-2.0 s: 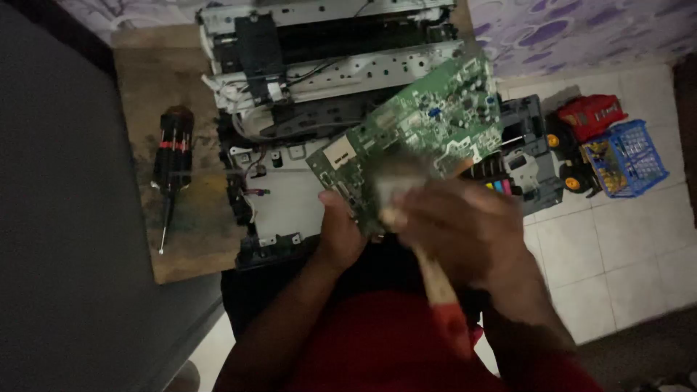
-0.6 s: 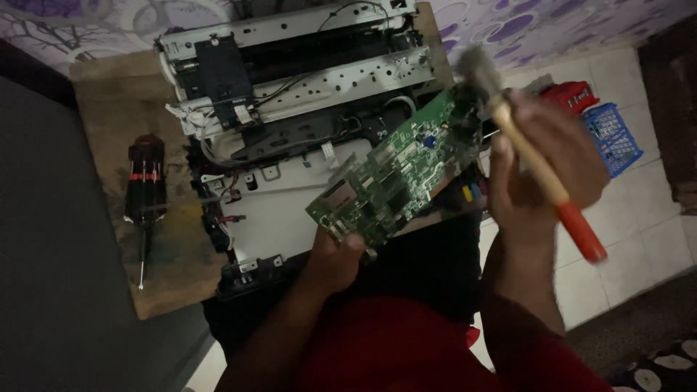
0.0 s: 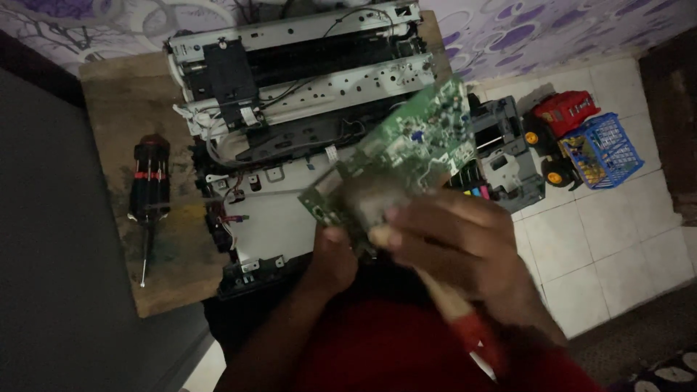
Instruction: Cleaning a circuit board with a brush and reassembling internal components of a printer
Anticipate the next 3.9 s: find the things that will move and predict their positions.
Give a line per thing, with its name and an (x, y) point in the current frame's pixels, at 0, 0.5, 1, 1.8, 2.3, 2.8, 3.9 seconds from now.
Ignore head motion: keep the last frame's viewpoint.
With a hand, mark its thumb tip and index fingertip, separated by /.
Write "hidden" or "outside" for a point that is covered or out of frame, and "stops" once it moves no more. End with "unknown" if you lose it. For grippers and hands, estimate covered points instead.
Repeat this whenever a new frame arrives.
green circuit board: (392, 161) (377, 157) (366, 155) (347, 153) (350, 162) (343, 157) (355, 160)
wooden paintbrush with red-tipped handle: (425, 272) (464, 233) (431, 272) (449, 259) (509, 207) (436, 246) (489, 201)
left hand: (330, 235)/(391, 186) (312, 236)/(334, 187) (299, 239)/(311, 185) (287, 236)/(288, 204) (306, 255)/(309, 226) (314, 233)/(319, 212) (308, 247)/(322, 237)
right hand: (383, 248)/(386, 234) (439, 231)/(441, 202) (406, 239)/(411, 218) (427, 246)/(425, 221) (477, 225)/(475, 183) (408, 217)/(416, 215) (459, 192)/(462, 171)

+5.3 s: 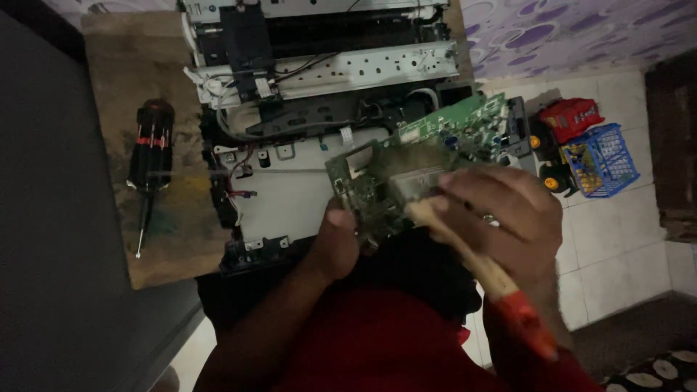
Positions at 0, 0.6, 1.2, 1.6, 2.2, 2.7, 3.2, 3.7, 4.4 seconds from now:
green circuit board: (419, 161) (422, 161) (404, 167) (419, 162) (424, 170) (416, 169) (423, 177) (414, 185) (413, 184)
wooden paintbrush with red-tipped handle: (463, 250) (472, 283) (452, 224) (441, 263) (497, 246) (452, 277) (485, 277) (494, 253) (506, 262)
left hand: (335, 211)/(386, 187) (341, 201)/(357, 222) (350, 214)/(382, 169) (355, 217)/(389, 189) (361, 220)/(376, 232) (352, 206)/(369, 226) (351, 209)/(370, 218) (343, 213)/(352, 233) (342, 208)/(348, 229)
right hand: (419, 225)/(436, 214) (406, 259)/(414, 244) (440, 188)/(447, 173) (432, 227)/(431, 214) (468, 237)/(469, 221) (418, 246)/(424, 218) (436, 246)/(444, 231) (457, 252)/(463, 208) (452, 239)/(464, 218)

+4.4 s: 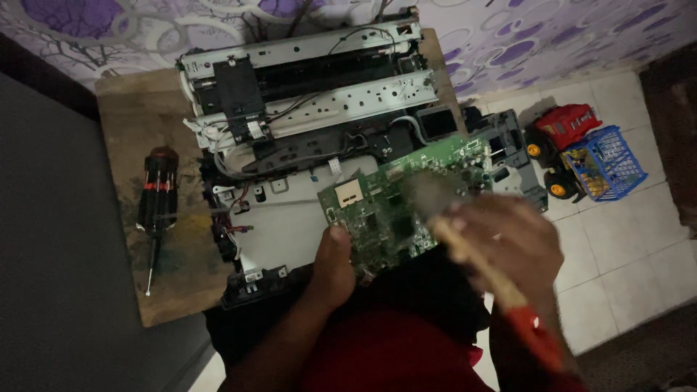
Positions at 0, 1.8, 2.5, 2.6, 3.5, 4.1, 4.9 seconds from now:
green circuit board: (403, 203) (444, 280) (400, 248) (382, 224) (336, 213) (316, 215) (328, 213)
wooden paintbrush with red-tipped handle: (485, 272) (616, 315) (567, 294) (472, 296) (393, 344) (415, 309) (420, 310)
left hand: (336, 231)/(344, 251) (367, 283)/(392, 265) (321, 282)/(344, 263) (306, 277)/(334, 233) (269, 294)/(299, 252) (250, 306)/(307, 263) (269, 308)/(282, 251)
right hand: (434, 254)/(441, 233) (672, 329)/(659, 260) (559, 307)/(556, 261) (453, 292)/(463, 268) (386, 317)/(389, 324) (391, 298)/(404, 293) (406, 281)/(410, 267)

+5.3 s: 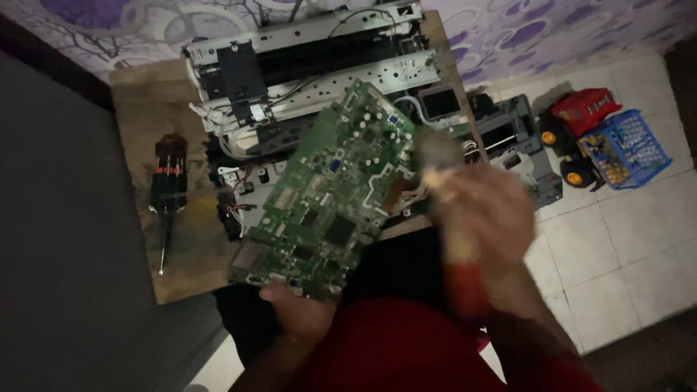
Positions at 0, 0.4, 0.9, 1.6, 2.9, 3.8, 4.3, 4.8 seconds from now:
green circuit board: (329, 196) (338, 188) (153, 203) (163, 215) (236, 206) (318, 178) stops
wooden paintbrush with red-tipped handle: (455, 229) (396, 305) (470, 226) (408, 223) (367, 230) stops
opened printer chassis: (329, 136) (329, 136) (329, 136) (329, 136) (329, 136) (329, 136) (333, 132) (368, 137)
long translucent plastic strip: (346, 164) (346, 164) (346, 164) (346, 164) (403, 134) (502, 126) (487, 121) (536, 157)
left hand: (268, 293)/(300, 249) (286, 278)/(306, 238) (208, 317)/(173, 345) (154, 299)/(122, 288) (147, 239)/(181, 225) (177, 243)/(153, 211) (238, 296)/(219, 243) (264, 272)/(241, 226)
right hand: (432, 207)/(451, 199) (408, 267)/(406, 249) (472, 207)/(487, 180) (429, 220)/(404, 194) (421, 135)/(421, 132) (487, 136)/(491, 125) (480, 133)/(477, 120) (520, 172)/(513, 155)

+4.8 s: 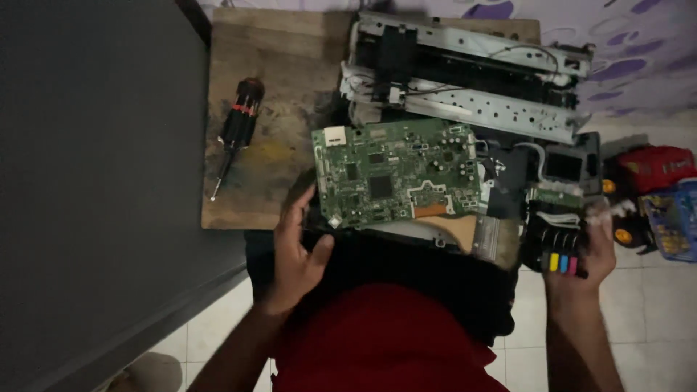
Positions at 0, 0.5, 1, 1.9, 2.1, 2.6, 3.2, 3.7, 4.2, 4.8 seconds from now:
opened printer chassis: (452, 142) (458, 162) (458, 161) (484, 190) (465, 172) (424, 152) stops
long translucent plastic strip: (615, 210) (579, 265) (652, 119) (682, 243) (649, 257) (617, 251) (361, 234) (256, 166) (275, 164) (273, 164)
small white plastic clip: hidden hidden hidden hidden hidden hidden (384, 243) (387, 154) (451, 178) (535, 210)
left hand: (327, 236)/(313, 189) (308, 190)/(305, 154) (299, 189)/(311, 154) (338, 99)/(354, 88) (340, 58)/(362, 48) (274, 103)/(268, 74) (364, 237)/(375, 216) (259, 166)/(267, 165) (276, 167)/(286, 163) (274, 165)/(285, 163)
right hand: (592, 220)/(589, 202) (501, 317)/(560, 267) (639, 127)/(644, 114) (668, 240)/(652, 232) (626, 256)/(629, 253) (600, 252)/(597, 247) (367, 238)/(363, 236) (384, 159)/(395, 148) (381, 150)/(394, 156) (537, 219)/(536, 205)

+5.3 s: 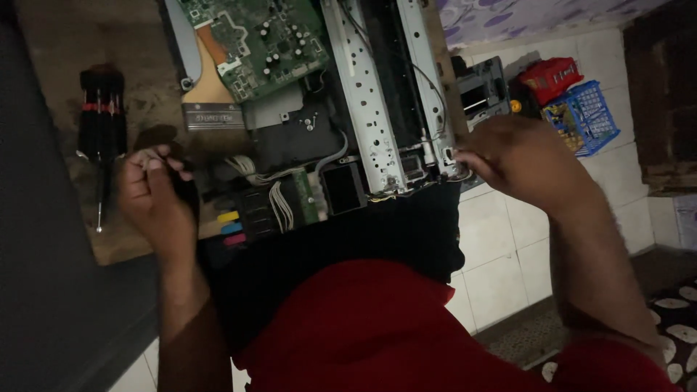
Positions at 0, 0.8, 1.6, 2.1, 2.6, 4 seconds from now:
long translucent plastic strip: (150, 159) (157, 159) (159, 164) (159, 167) (137, 192) (386, 221)
left hand: (153, 161)/(164, 159) (159, 164)/(167, 165) (163, 167)/(168, 169) (161, 167)/(164, 168) (152, 187)/(149, 177) (254, 153)/(191, 74)
right hand: (458, 159)/(471, 154) (461, 160)/(464, 155) (455, 166)/(462, 150) (453, 167)/(465, 150) (478, 153)/(498, 145) (400, 212)/(402, 212)

